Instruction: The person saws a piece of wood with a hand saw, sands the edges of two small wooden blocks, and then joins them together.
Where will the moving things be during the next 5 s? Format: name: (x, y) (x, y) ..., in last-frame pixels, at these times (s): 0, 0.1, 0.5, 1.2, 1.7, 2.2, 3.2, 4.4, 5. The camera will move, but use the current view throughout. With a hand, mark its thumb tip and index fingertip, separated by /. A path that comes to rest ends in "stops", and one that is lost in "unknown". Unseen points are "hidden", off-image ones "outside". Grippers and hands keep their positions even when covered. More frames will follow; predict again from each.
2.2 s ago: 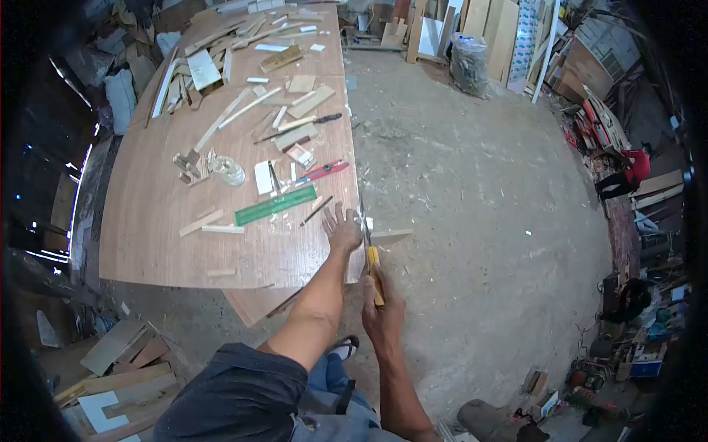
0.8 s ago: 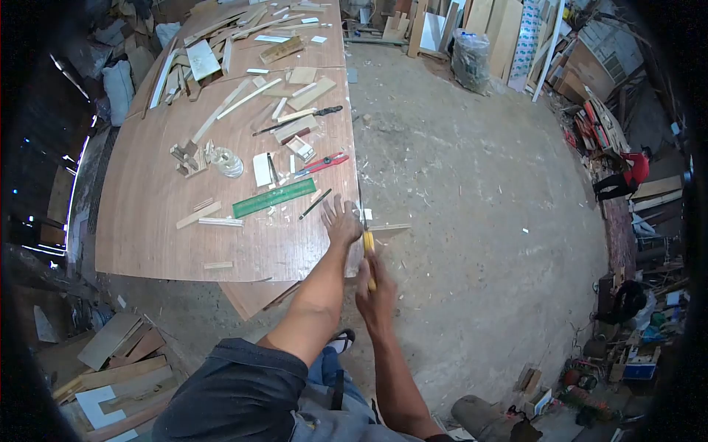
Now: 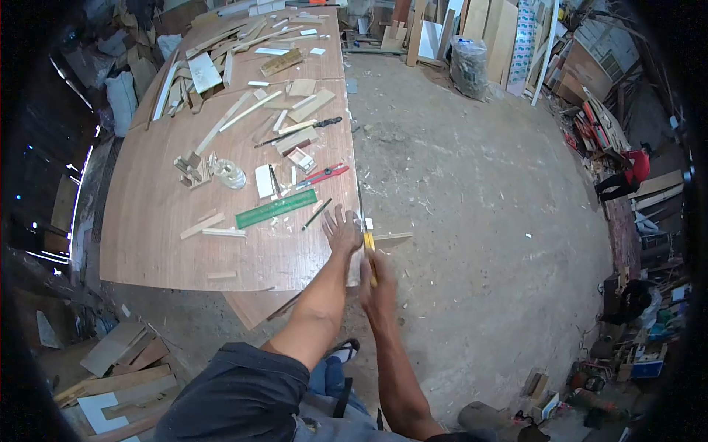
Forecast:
hand saw with yellow handle: (365, 227) (369, 252) (365, 233) (363, 223) (366, 234) (364, 230) (365, 223) (369, 261) (376, 235)
right hand: (370, 271)/(373, 259) (372, 293)/(377, 279) (368, 267)/(372, 256) (362, 249)/(363, 240) (372, 269)/(373, 260) (371, 255)/(372, 247) (365, 254)/(374, 237) (373, 277)/(380, 269) (383, 262)/(390, 252)

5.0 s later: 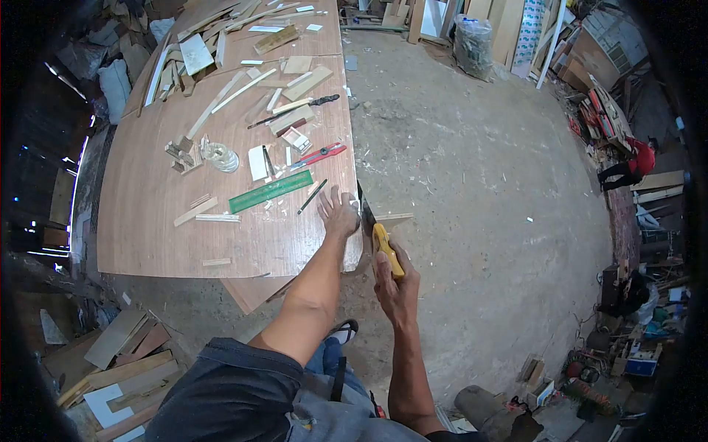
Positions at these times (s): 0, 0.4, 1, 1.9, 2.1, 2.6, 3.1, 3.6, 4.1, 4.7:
hand saw with yellow handle: (373, 224) (377, 225) (442, 262) (422, 77) (387, 72) (305, 42) (280, 53) (286, 55) stops
small pale wooden block: hidden hidden hidden (353, 167) (344, 159) (304, 207) (304, 156) (272, 122) (279, 80) (287, 66)
sanding block with reddish sandpaper: (291, 119) (291, 119) (291, 119) (291, 119) (291, 119) (291, 119) (291, 119) (279, 117) (257, 73) (288, 60)
left hand: (354, 205)/(350, 198) (352, 202)/(347, 193) (340, 217)/(347, 203) (345, 169)/(332, 151) (338, 154)/(327, 140) (309, 202)/(295, 200) (309, 149)/(295, 156) (270, 110)/(266, 119) (266, 72)/(276, 79) (276, 55)/(285, 64)
right hand: (380, 253)/(388, 240) (387, 247)/(392, 240) (459, 288)/(460, 279) (453, 105)/(450, 84) (420, 116)/(411, 94) (334, 66)/(323, 63) (305, 79)/(288, 69) (293, 114)/(277, 109) (270, 58)/(254, 64) (293, 40)/(280, 49)

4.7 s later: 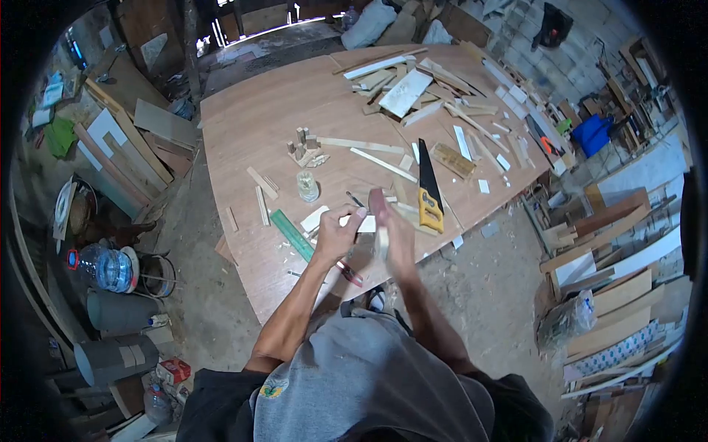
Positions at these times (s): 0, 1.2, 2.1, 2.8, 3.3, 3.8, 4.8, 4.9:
small pale wooden block: (361, 223) (361, 222) (357, 227) (338, 225) (353, 227) (357, 239) (333, 227) (342, 237)
sanding block with reddish sandpaper: (378, 215) (384, 231) (378, 204) (374, 224) (377, 238) (368, 217) (360, 236) (360, 219)
left hand: (364, 209)/(366, 218) (363, 209)/(367, 215) (352, 216)/(358, 218) (348, 231)/(344, 213) (356, 237)/(354, 226) (359, 249)/(360, 238) (336, 237)/(333, 217) (344, 245)/(343, 224)
right hand: (386, 215)/(382, 203) (394, 221)/(381, 227) (382, 202)/(376, 193) (383, 228)/(380, 209) (384, 241)/(381, 223) (372, 218)/(371, 205) (366, 231)/(356, 224) (366, 222)/(359, 216)

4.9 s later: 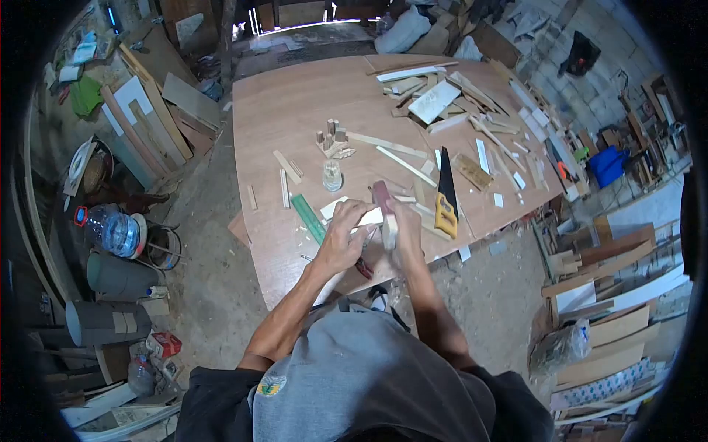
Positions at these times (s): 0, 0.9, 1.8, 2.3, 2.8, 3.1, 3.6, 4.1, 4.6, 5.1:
small pale wooden block: (370, 218) (345, 224) (330, 230) (326, 221) (333, 222) (318, 215) (346, 222) (327, 208) (322, 202) (341, 219)
sanding block with reddish sandpaper: (385, 207) (380, 211) (359, 225) (358, 216) (356, 212) (360, 211) (360, 209) (371, 188) (343, 226) (357, 189)
left hand: (370, 226)/(372, 206) (345, 229)/(343, 212) (331, 233)/(327, 221) (333, 219)/(325, 211) (341, 221)/(334, 212) (324, 210)/(320, 205) (348, 219)/(350, 210) (329, 204)/(328, 200) (324, 200)/(320, 193) (341, 216)/(337, 206)
right hand: (393, 208)/(385, 203) (386, 213)/(391, 192) (360, 230)/(363, 208) (362, 219)/(362, 203) (359, 209)/(359, 194) (363, 215)/(364, 199) (358, 217)/(362, 193) (372, 189)/(374, 171) (340, 227)/(352, 201) (355, 197)/(364, 175)

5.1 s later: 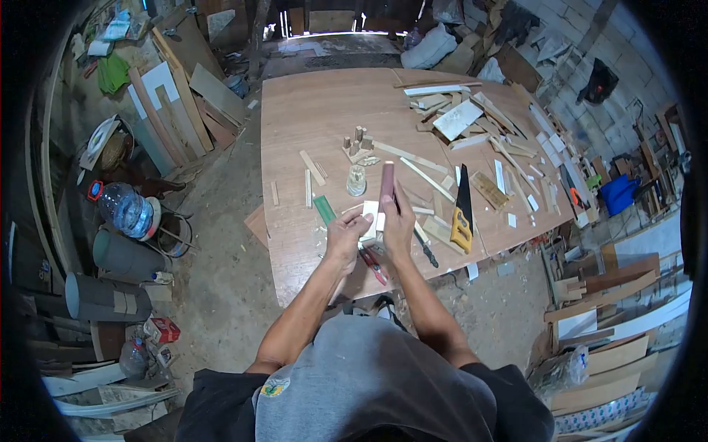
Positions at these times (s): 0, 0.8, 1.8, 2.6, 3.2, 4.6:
small pale wooden block: (370, 219) hidden (365, 278) (430, 267) (431, 240) (396, 239)
sanding block with reddish sandpaper: (386, 192) (366, 235) (438, 214) stops
small wooden block with raised strips: (386, 236) (386, 236) (386, 236) (392, 233) (413, 232) (389, 235)
left hand: (370, 216)/(367, 206) (364, 238)/(375, 236) (360, 270)/(355, 266) (395, 239)/(378, 227) (413, 232)/(412, 228) (393, 231)/(389, 230)
right hand: (387, 199)/(396, 179) (369, 242)/(378, 223) (406, 243)/(405, 237) (428, 274)/(429, 274) (430, 252)/(434, 243) (400, 248)/(398, 240)

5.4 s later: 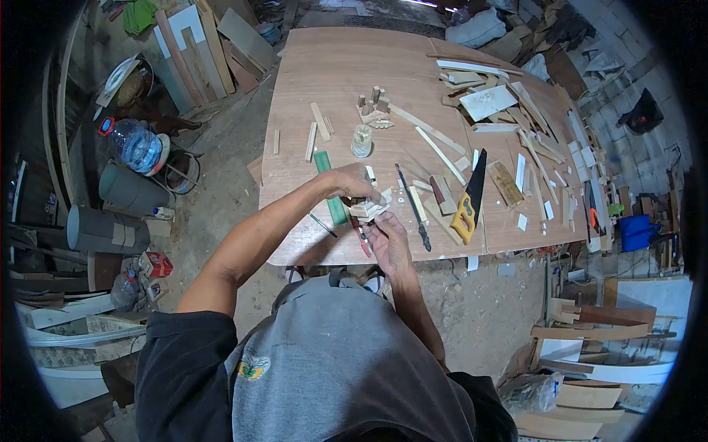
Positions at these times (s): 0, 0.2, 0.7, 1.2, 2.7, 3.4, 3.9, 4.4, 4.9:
small pale wooden block: (377, 211) (377, 212) (382, 213) (381, 214) (397, 209) (401, 216) (392, 212) (389, 208) (389, 205)
small wooden block with raised strips: (368, 206) (369, 206) (375, 205) (375, 206) (389, 200) (391, 210) (383, 205) (380, 201) (380, 198)
left hand: (381, 202)/(368, 199) (379, 204)/(368, 200) (382, 207)/(375, 199) (380, 211)/(373, 198) (387, 213)/(398, 189) (393, 218)/(401, 195) (384, 212)/(390, 191) (382, 207)/(387, 187) (381, 203)/(386, 184)
right hand: (379, 218)/(379, 212) (379, 219)/(379, 213) (381, 221)/(384, 216) (378, 224)/(383, 218) (388, 223)/(399, 213) (395, 229)/(405, 219) (387, 223)/(395, 213) (386, 219)/(394, 208) (386, 215)/(394, 205)

